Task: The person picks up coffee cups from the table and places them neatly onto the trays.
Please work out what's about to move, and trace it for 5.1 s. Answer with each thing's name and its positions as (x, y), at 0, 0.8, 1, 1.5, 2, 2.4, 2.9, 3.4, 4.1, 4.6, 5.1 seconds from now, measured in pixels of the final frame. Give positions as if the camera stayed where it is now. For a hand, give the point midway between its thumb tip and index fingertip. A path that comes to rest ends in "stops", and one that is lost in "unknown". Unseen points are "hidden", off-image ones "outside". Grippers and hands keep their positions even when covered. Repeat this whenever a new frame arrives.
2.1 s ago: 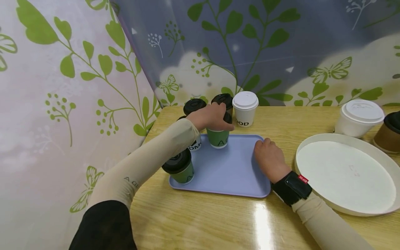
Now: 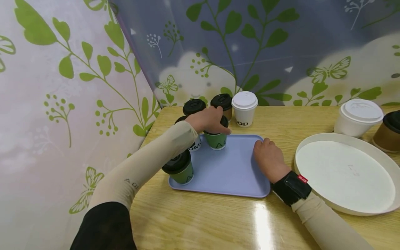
left hand: (225, 121) (227, 117) (224, 107) (205, 97) (192, 95) (193, 98) (199, 101) (202, 104) (202, 106) (201, 106) (196, 100)

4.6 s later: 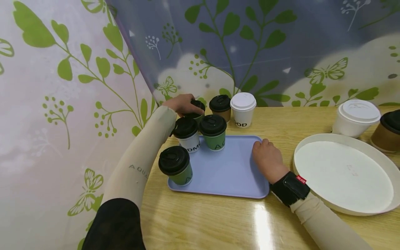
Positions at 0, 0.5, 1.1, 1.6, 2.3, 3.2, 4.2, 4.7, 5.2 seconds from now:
green cup with black lid: (196, 114) (192, 110) (183, 86) (202, 94) (213, 122) (220, 150) (216, 154) (214, 154) (211, 157)
left hand: (200, 107) (195, 101) (182, 75) (199, 81) (210, 110) (223, 139) (220, 145) (218, 146) (215, 149)

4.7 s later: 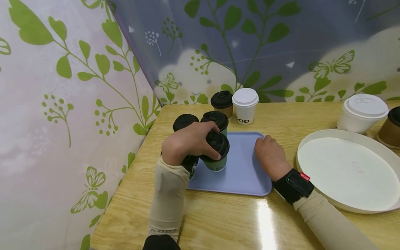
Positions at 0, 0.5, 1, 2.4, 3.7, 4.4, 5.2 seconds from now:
green cup with black lid: (215, 151) (213, 155) (212, 157) (210, 158) stops
left hand: (219, 143) (217, 147) (216, 149) (217, 147) (209, 94) (218, 90) (224, 99)

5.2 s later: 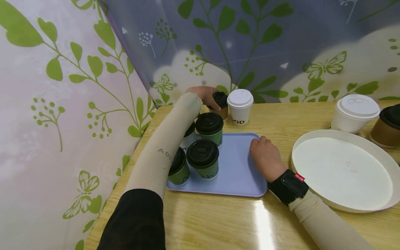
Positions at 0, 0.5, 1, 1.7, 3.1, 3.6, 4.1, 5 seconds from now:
brown cup with black lid: (219, 106) (219, 106) (219, 106) (209, 93) (246, 120) (246, 142) (243, 135) (243, 134)
left hand: (219, 100) (218, 101) (219, 101) (210, 87) (243, 110) (247, 134) (242, 129) (242, 128)

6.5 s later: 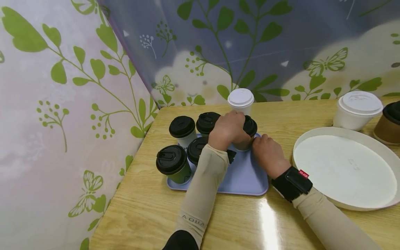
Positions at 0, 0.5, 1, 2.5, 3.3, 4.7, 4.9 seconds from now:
white cup with white lid and black lettering: (241, 101) (241, 101) (241, 101) (242, 103) (239, 94) (236, 118) (238, 127)
left hand: (243, 130) (247, 127) (238, 107) (244, 99) (243, 88) (236, 107) (238, 118)

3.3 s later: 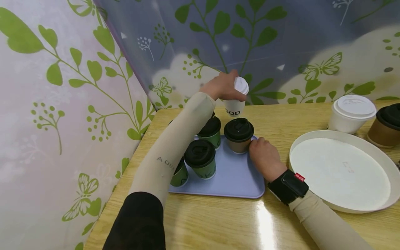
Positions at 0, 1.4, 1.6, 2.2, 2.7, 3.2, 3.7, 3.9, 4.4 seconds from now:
white cup with white lid and black lettering: (236, 97) (235, 120) (236, 129) (237, 152) (239, 164) (241, 166) stops
left hand: (240, 91) (233, 110) (235, 121) (238, 146) (238, 158) (239, 160) (240, 160) (241, 160) (243, 159)

